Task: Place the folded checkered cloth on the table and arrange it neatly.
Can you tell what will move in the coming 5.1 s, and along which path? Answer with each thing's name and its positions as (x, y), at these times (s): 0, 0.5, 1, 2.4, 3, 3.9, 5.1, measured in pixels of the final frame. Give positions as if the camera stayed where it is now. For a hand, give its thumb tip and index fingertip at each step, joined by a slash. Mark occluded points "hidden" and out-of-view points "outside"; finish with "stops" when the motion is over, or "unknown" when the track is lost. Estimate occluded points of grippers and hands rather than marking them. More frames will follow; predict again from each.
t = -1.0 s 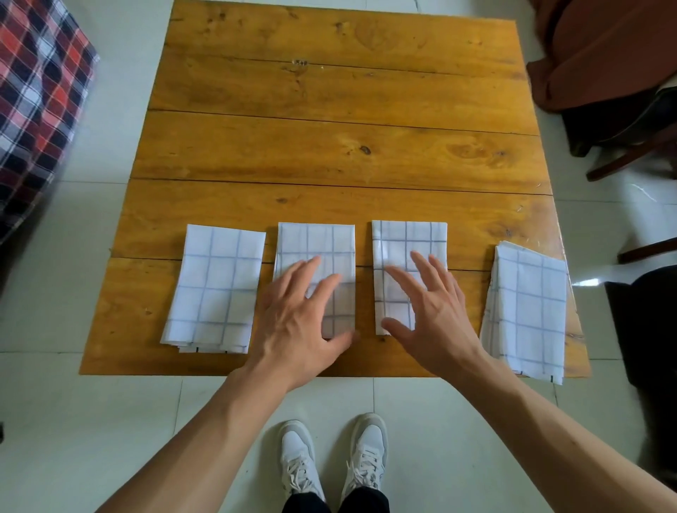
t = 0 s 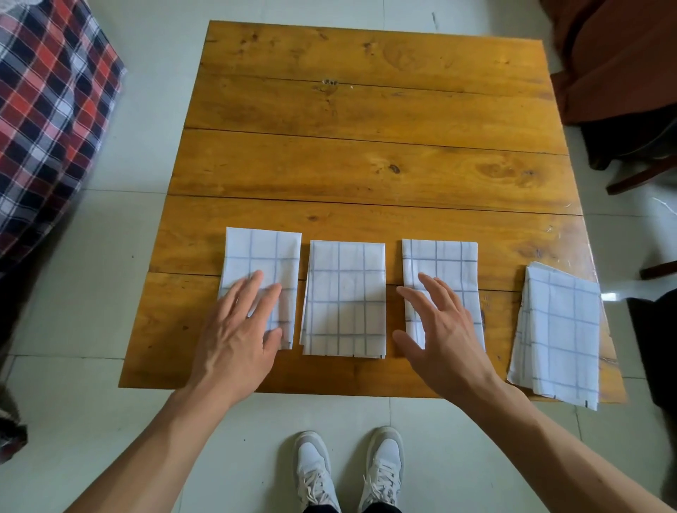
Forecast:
folded white checkered cloth: (559, 334) (559, 334) (559, 334) (564, 327) (563, 322) (540, 297) (536, 299)
left hand: (276, 329)/(274, 285) (326, 343)/(318, 293) (349, 341)/(355, 298) (458, 346)/(457, 307) (533, 387)/(548, 339) (528, 361)/(516, 333) (465, 336)/(460, 292)
right hand: (391, 329)/(398, 283) (407, 345)/(412, 292) (410, 342)/(415, 292) (520, 363)/(531, 306) (555, 382)/(557, 329) (539, 339)/(540, 299) (510, 338)/(512, 284)

